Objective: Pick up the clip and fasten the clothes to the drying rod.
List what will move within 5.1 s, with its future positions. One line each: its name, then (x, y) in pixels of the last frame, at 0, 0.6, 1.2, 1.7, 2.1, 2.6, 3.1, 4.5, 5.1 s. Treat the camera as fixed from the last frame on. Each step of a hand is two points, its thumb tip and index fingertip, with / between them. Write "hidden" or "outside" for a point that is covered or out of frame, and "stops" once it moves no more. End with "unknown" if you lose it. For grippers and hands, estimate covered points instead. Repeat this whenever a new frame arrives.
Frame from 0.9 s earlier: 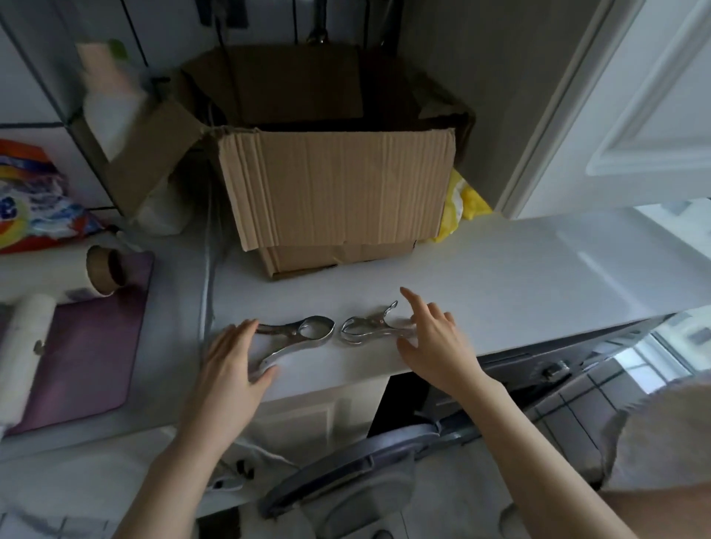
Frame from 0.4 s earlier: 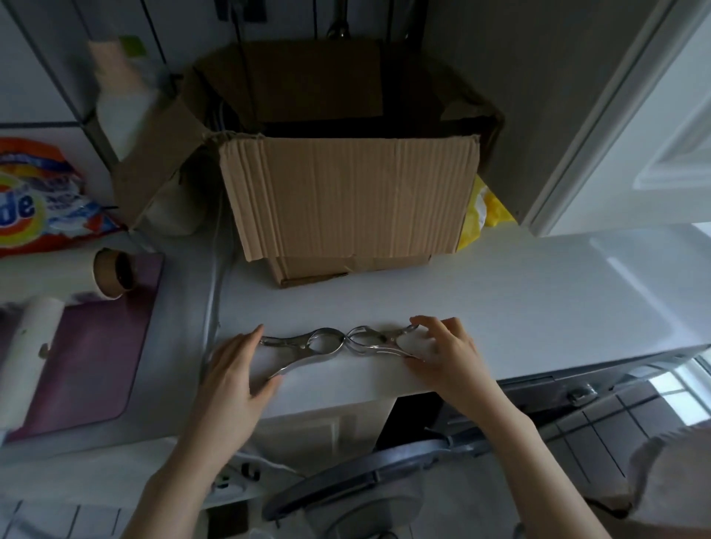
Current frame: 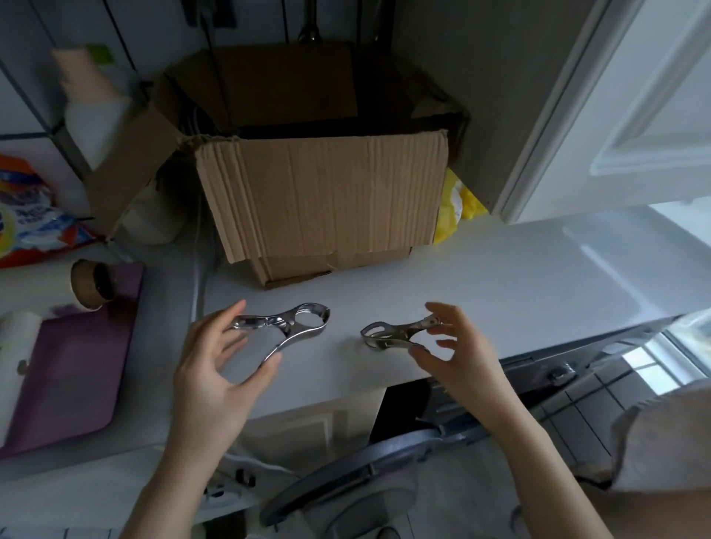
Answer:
metal spring clip: (287, 323) (420, 376) outside hidden hidden hidden hidden hidden hidden
metal spring clip: (398, 333) (571, 443) outside hidden hidden hidden hidden hidden hidden
left hand: (285, 354)/(247, 300) (420, 416)/(395, 336) outside unknown
right hand: (408, 350)/(424, 304) (548, 472)/(599, 418) outside unknown

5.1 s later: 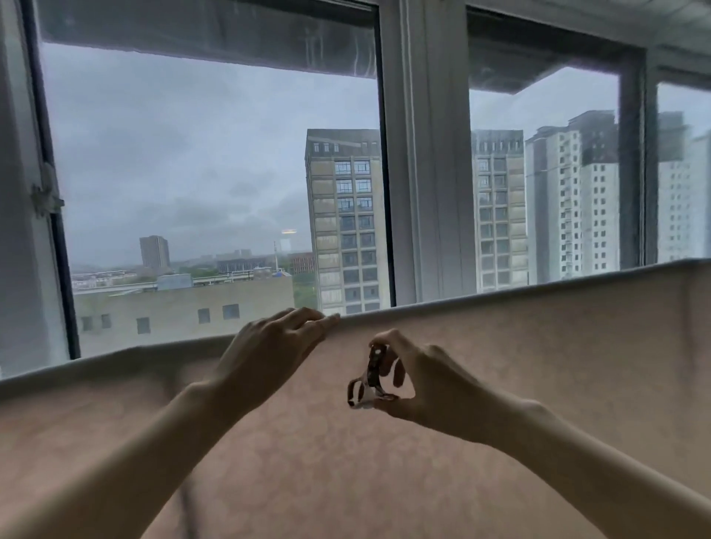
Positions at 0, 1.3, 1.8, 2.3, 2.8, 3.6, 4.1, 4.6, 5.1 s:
metal spring clip: (370, 383) (641, 333) (684, 317) (690, 289) outside outside outside outside outside
left hand: (317, 343)/(338, 315) (511, 305)/(528, 283) (550, 294)/(574, 274) (593, 289)/(620, 269) (639, 288)/(663, 266) (683, 274)/(683, 264) outside/(706, 254) (709, 257)/(703, 251) (704, 260)/(701, 255)
right hand: (363, 408)/(366, 352) (644, 350)/(634, 298) (686, 332)/(680, 289) (695, 304)/(701, 269) outside outside outside outside outside

